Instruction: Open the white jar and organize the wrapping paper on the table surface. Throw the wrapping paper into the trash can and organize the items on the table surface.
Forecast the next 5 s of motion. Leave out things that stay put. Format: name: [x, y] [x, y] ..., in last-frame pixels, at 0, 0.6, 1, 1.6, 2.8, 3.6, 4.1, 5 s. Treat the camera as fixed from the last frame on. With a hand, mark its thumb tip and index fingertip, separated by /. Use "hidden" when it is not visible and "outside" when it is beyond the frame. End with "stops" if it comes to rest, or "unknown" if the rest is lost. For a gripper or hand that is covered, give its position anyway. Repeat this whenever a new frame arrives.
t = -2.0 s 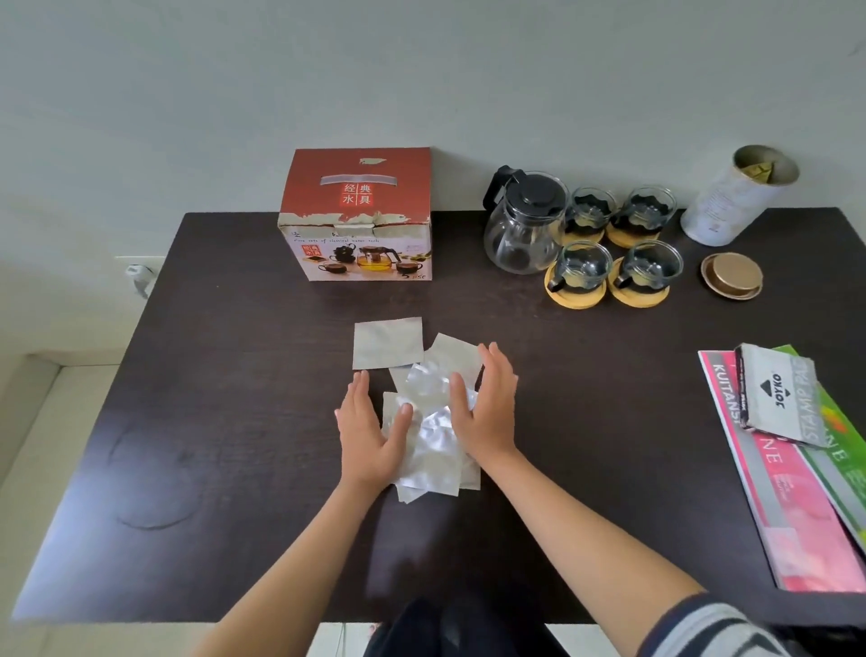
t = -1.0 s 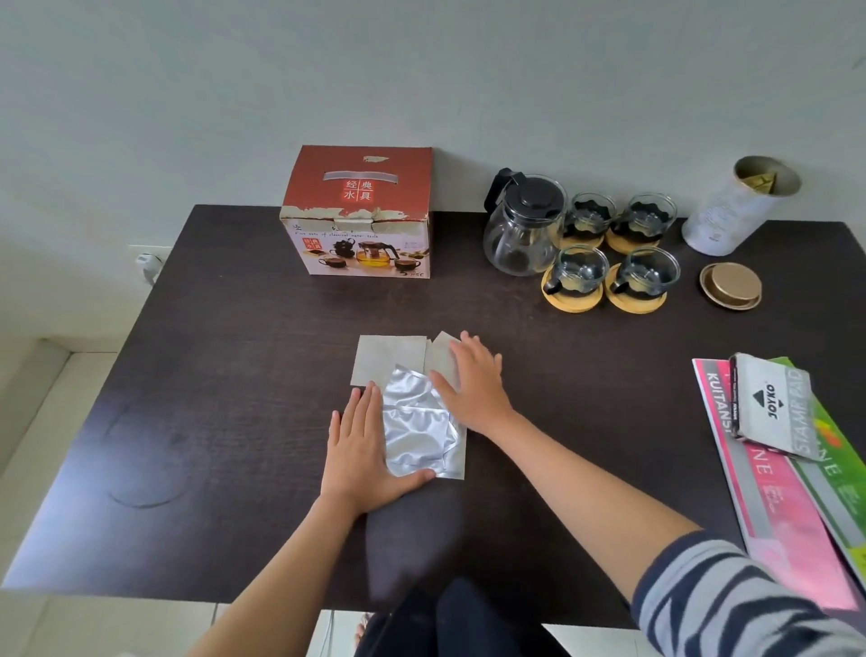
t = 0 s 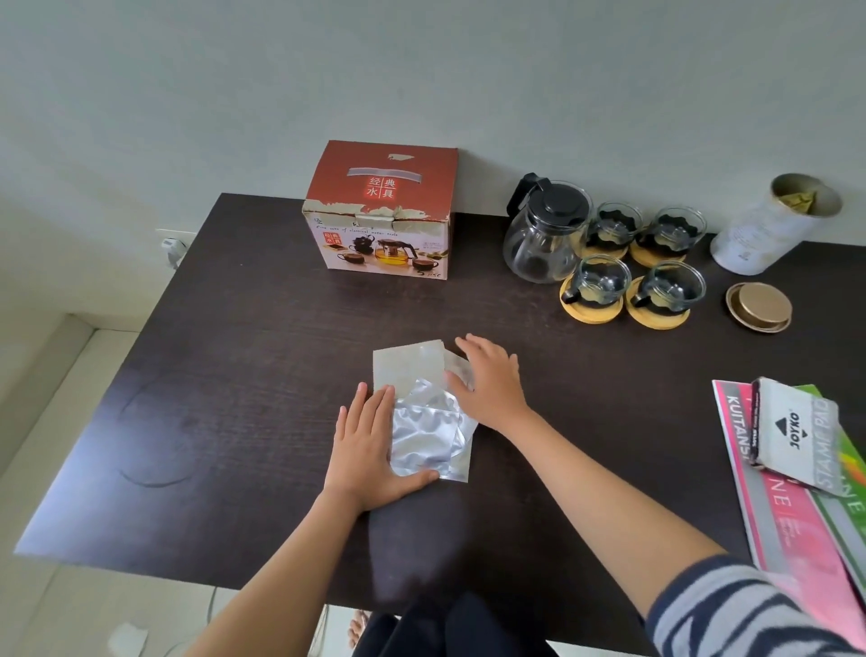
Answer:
stack of silver foil wrappers: [426, 416] [424, 419] [426, 423] [415, 407] [701, 545] outside [747, 635] [747, 635]
left hand: [440, 471]/[389, 388] [439, 473]/[389, 393] [442, 473]/[381, 384] [439, 473]/[389, 387] outside/[828, 644] outside outside outside/[860, 556]
right hand: [447, 369]/[456, 338] [430, 397]/[443, 355] [444, 403]/[473, 370] [423, 422]/[446, 388] outside outside outside outside

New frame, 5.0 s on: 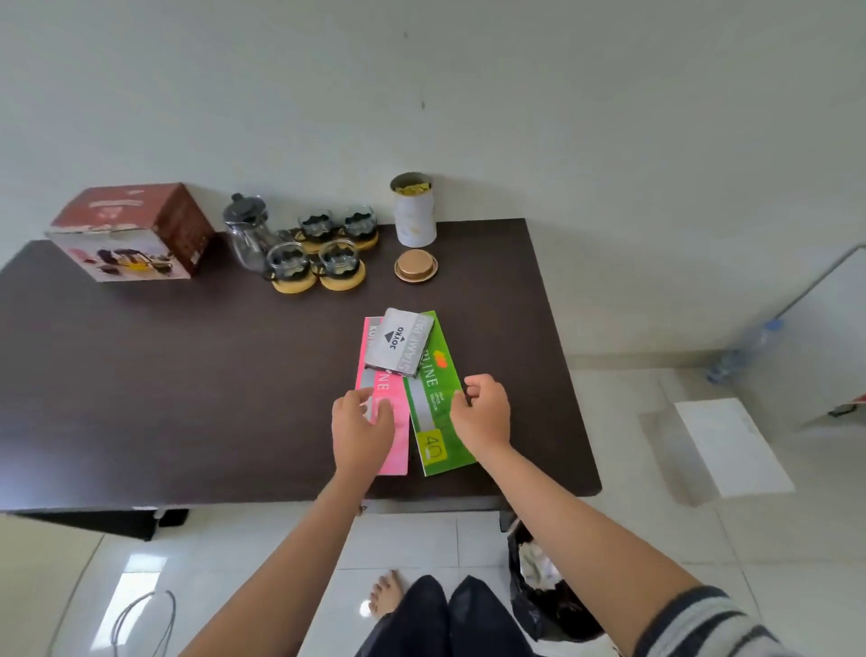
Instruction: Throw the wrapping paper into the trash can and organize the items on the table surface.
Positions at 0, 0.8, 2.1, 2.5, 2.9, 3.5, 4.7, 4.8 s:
green receipt booklet: [436, 393] [396, 395] [388, 406] stops
pink receipt booklet: [384, 396] [359, 392] [353, 419] [351, 419] [354, 422] hidden hidden hidden
grey Joyko stamp pad box: [399, 340] [399, 340] [375, 336] [379, 332] stops
left hand: [387, 399]/[376, 395] [363, 387]/[361, 375] [372, 360]/[356, 351] [369, 351]/[368, 348] [369, 366]/[351, 334] [358, 425]/[357, 402] [365, 359]/[363, 350] [364, 358]/[363, 351]
right hand: [459, 392]/[464, 381] [405, 392]/[419, 383] [403, 360]/[406, 353] [405, 357]/[406, 352] [407, 357]/[406, 351] [400, 430]/[404, 410] [393, 347]/[395, 342] [391, 347]/[395, 340]

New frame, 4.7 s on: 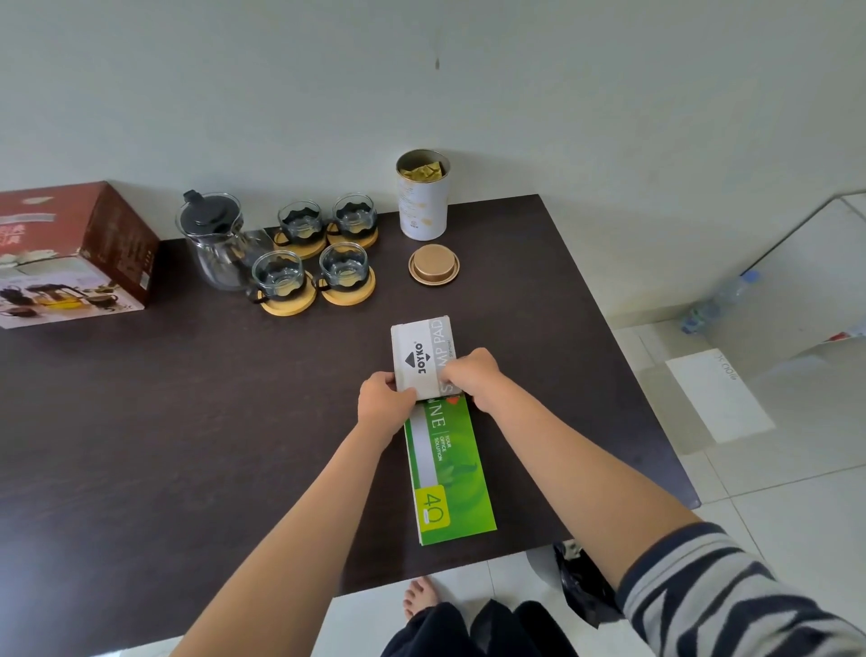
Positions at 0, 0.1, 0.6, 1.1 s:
green receipt booklet: [445, 444] [443, 444] [487, 383] [518, 271]
grey Joyko stamp pad box: [426, 358] [424, 356] [468, 298] [504, 203]
left hand: [410, 393]/[400, 380] [407, 392]/[401, 381] [451, 337]/[458, 330] [490, 235]/[494, 236]
right hand: [447, 378]/[450, 372] [444, 378]/[449, 369] [484, 320]/[480, 306] [518, 223]/[512, 214]

